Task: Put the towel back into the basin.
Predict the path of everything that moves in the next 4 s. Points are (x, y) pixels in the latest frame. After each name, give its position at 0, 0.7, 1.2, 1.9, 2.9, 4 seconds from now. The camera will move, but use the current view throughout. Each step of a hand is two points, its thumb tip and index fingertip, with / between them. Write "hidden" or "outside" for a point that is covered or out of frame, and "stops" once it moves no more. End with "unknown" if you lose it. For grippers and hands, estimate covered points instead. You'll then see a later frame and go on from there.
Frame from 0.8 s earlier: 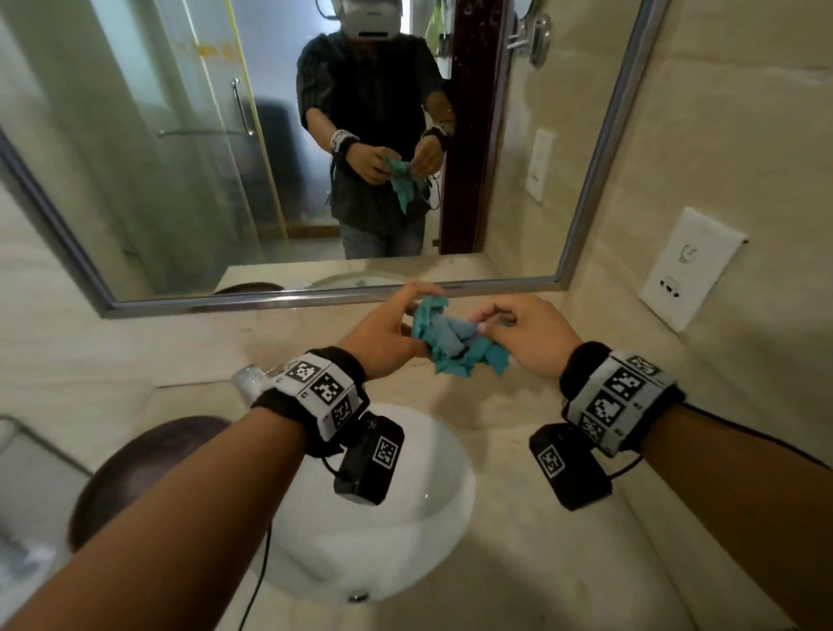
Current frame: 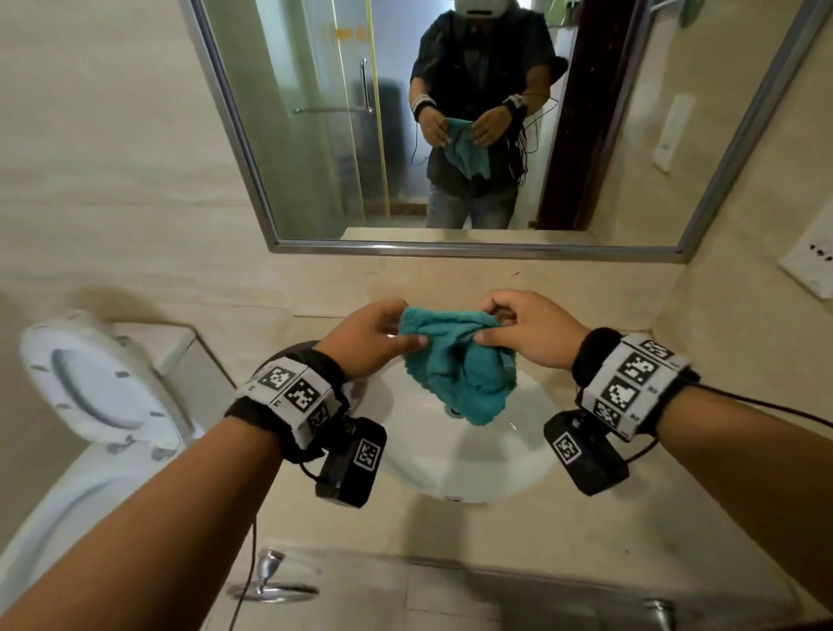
teal towel: (461, 362) (354, 370) (335, 356) (339, 349) (335, 332) (361, 349)
left hand: (425, 339)/(421, 329) (320, 354)/(313, 351) (292, 320)/(281, 333) (263, 310)/(269, 329) (265, 301)/(256, 319) (325, 333)/(344, 316)
right hand: (469, 337)/(475, 327) (374, 313)/(373, 322) (389, 340)/(405, 346) (411, 308)/(389, 301) (404, 313)/(400, 300) (371, 330)/(371, 309)

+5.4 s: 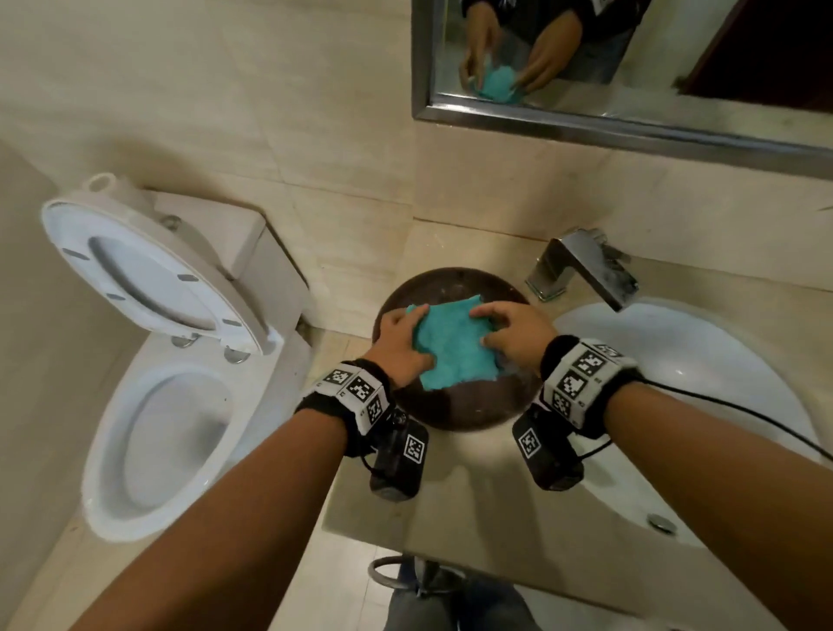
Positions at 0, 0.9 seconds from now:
left hand: (430, 361)/(424, 310) (430, 367)/(429, 328)
right hand: (482, 342)/(470, 314) (478, 365)/(476, 332)

